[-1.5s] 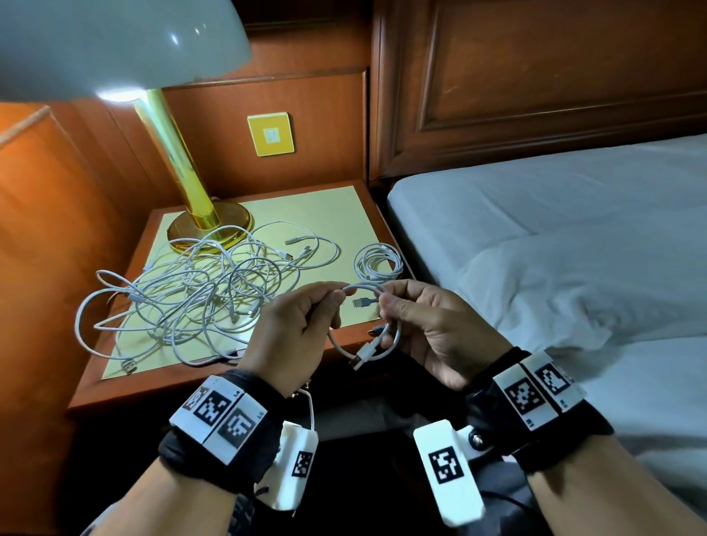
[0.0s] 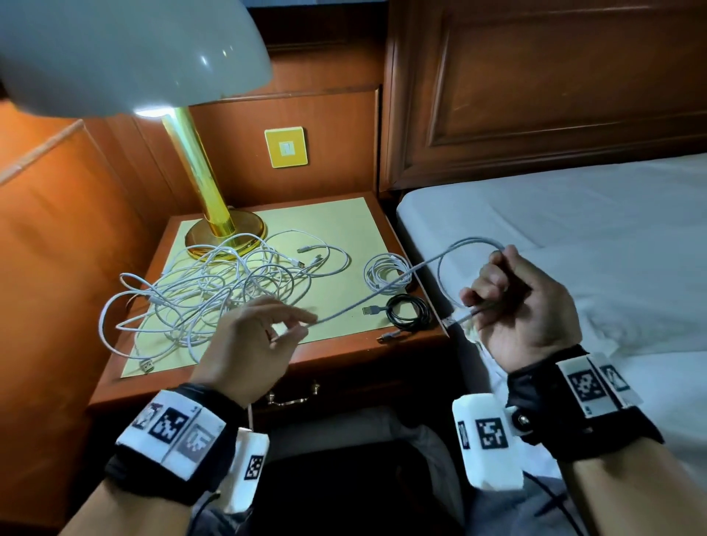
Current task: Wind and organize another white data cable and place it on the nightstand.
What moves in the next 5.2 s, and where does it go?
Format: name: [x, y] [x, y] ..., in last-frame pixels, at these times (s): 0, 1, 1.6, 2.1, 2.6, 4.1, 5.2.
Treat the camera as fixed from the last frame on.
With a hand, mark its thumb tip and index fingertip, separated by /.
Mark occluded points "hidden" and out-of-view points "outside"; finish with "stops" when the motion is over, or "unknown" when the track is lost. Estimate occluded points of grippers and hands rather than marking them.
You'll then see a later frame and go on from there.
white data cable: [464, 276] [391, 319] [362, 346] [373, 326] [410, 306] [440, 287] [366, 359]
left hand: [306, 330]/[319, 321] [352, 392]/[370, 386] [349, 343]/[349, 324] [344, 321]/[336, 330] [357, 362]/[363, 364] [339, 359]/[343, 359] [341, 325]/[341, 319]
right hand: [502, 246]/[496, 262] [396, 299]/[394, 312] [386, 291]/[391, 324] [408, 278]/[414, 310] [420, 279]/[404, 308] [473, 251]/[456, 271] [384, 298]/[406, 337]

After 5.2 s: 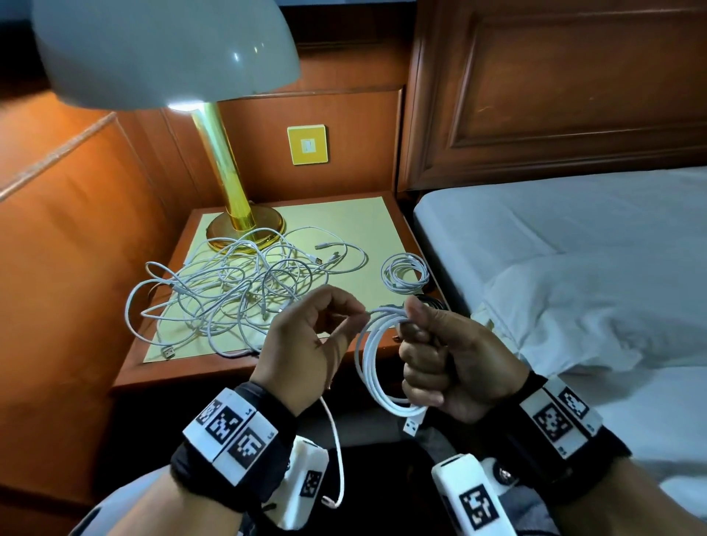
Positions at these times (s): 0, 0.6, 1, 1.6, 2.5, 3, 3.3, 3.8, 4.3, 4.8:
white data cable: [388, 356] [386, 343] [388, 345] [392, 332] [426, 305] [444, 287] [423, 306] [394, 353] stops
left hand: [362, 321]/[363, 314] [379, 335]/[380, 318] [379, 337]/[377, 298] [383, 313]/[383, 334] [331, 306]/[296, 338] [343, 326]/[360, 335] [399, 386]/[428, 387] [370, 331]/[368, 317] [389, 337]/[386, 324] [380, 338]/[370, 336]
right hand: [409, 295]/[430, 335] [406, 289]/[417, 332] [406, 289]/[411, 330] [417, 280]/[419, 324] [470, 257]/[461, 300] [486, 249]/[476, 291] [432, 280]/[428, 308] [386, 314]/[390, 340] [394, 304]/[405, 328] [396, 308]/[393, 327]

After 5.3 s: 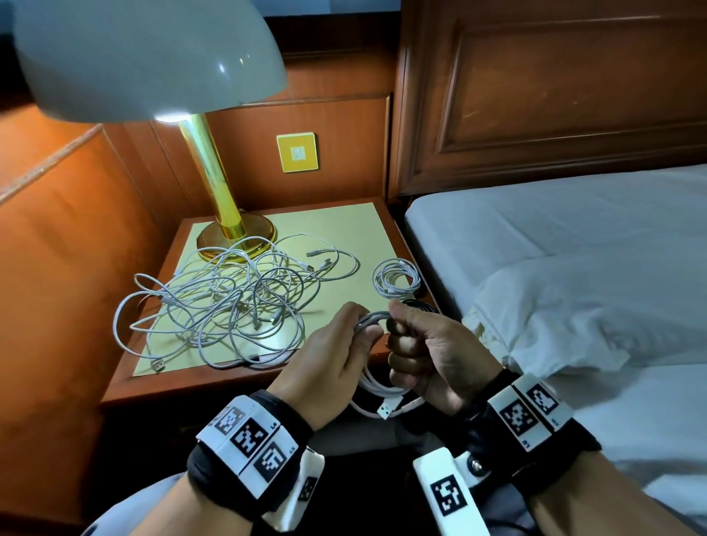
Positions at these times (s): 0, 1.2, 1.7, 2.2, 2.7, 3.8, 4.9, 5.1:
white data cable: [381, 356] [369, 337] [368, 326] [384, 311] [380, 307] [368, 317] [370, 306] [371, 305]
left hand: [380, 326]/[368, 336] [368, 340]/[372, 311] [372, 357]/[383, 319] [373, 353]/[368, 312] [378, 332]/[371, 317] [345, 319]/[340, 294] stops
right hand: [390, 299]/[410, 328] [389, 302]/[383, 330] [388, 300]/[379, 330] [427, 279]/[420, 307] [423, 280]/[405, 316] [397, 305]/[386, 297] stops

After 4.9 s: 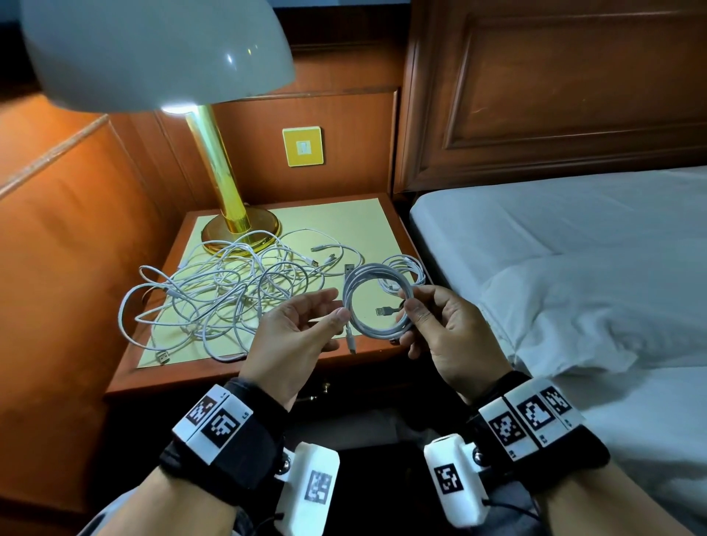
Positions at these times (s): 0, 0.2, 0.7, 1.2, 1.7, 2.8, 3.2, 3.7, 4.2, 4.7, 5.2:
white data cable: [377, 302] [378, 301] [376, 302] [367, 304] [370, 303] [376, 318] [380, 323] [386, 328] [383, 326] [384, 316] [376, 312]
left hand: [348, 311]/[339, 292] [349, 312]/[342, 291] [340, 317]/[345, 289] [359, 304]/[342, 291] [348, 310]/[353, 297] [363, 313]/[366, 330] [366, 316]/[365, 332] [374, 317]/[364, 342] [371, 305]/[384, 315] [367, 300]/[368, 311] [357, 301]/[352, 301]
right hand: [406, 299]/[399, 294] [405, 298]/[397, 294] [404, 299]/[396, 297] [387, 312]/[385, 316] [386, 311]/[388, 312] [387, 317]/[392, 307] [389, 313]/[393, 324] [396, 304]/[396, 335] [393, 304]/[386, 323] [397, 298]/[391, 314] [394, 306]/[389, 305]

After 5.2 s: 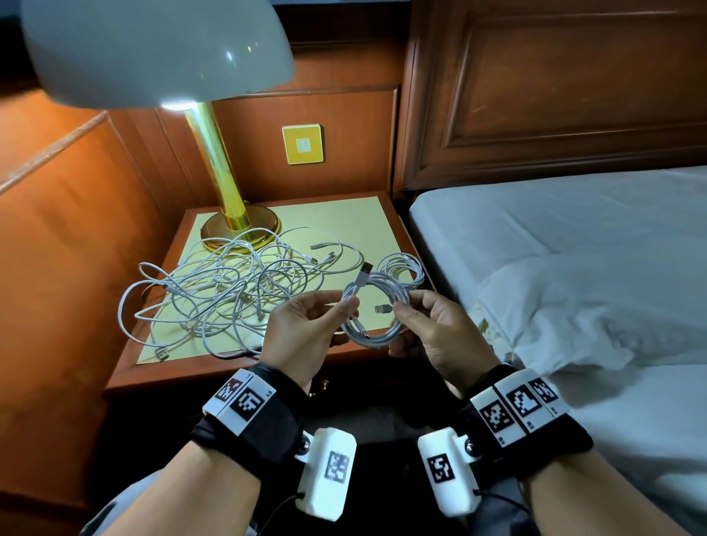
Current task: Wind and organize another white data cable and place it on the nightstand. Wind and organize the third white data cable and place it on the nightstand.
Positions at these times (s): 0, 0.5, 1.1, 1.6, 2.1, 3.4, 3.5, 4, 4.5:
white data cable: [374, 309] [375, 307] [407, 253] [400, 225] [390, 239] [384, 239] stops
left hand: [355, 299]/[351, 299] [354, 294]/[352, 302] [345, 277]/[347, 277] [320, 255]/[323, 253] [307, 240]/[310, 239] [176, 326]/[179, 326] [169, 340]/[172, 342] [206, 309]/[203, 293] [171, 303]/[171, 287]
right hand: [392, 303]/[387, 303] [392, 302]/[387, 301] [422, 252]/[419, 261] [409, 222]/[409, 228] [395, 229]/[406, 231] [283, 289]/[296, 295] [266, 288]/[278, 294] [273, 282]/[289, 275] [240, 318]/[257, 314]

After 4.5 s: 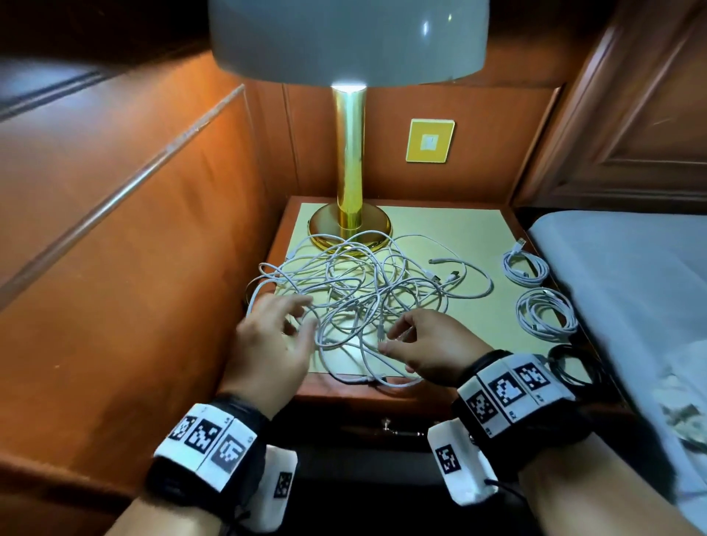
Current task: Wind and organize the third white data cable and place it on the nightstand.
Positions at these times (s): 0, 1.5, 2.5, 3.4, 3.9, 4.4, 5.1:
white data cable: [370, 320] [304, 308] [401, 268] [399, 291] [399, 281] [380, 284] [451, 250]
left hand: [310, 317]/[311, 298] [301, 314]/[305, 301] [323, 317]/[317, 299] [300, 313]/[304, 304] [257, 305]/[247, 293] [285, 313]/[304, 274] [274, 303]/[264, 264]
right hand: [373, 343]/[389, 340] [312, 338]/[315, 282] [397, 244]/[395, 264] [376, 325]/[382, 314] [369, 302]/[369, 305] [335, 308]/[335, 308] [405, 245]/[404, 245]

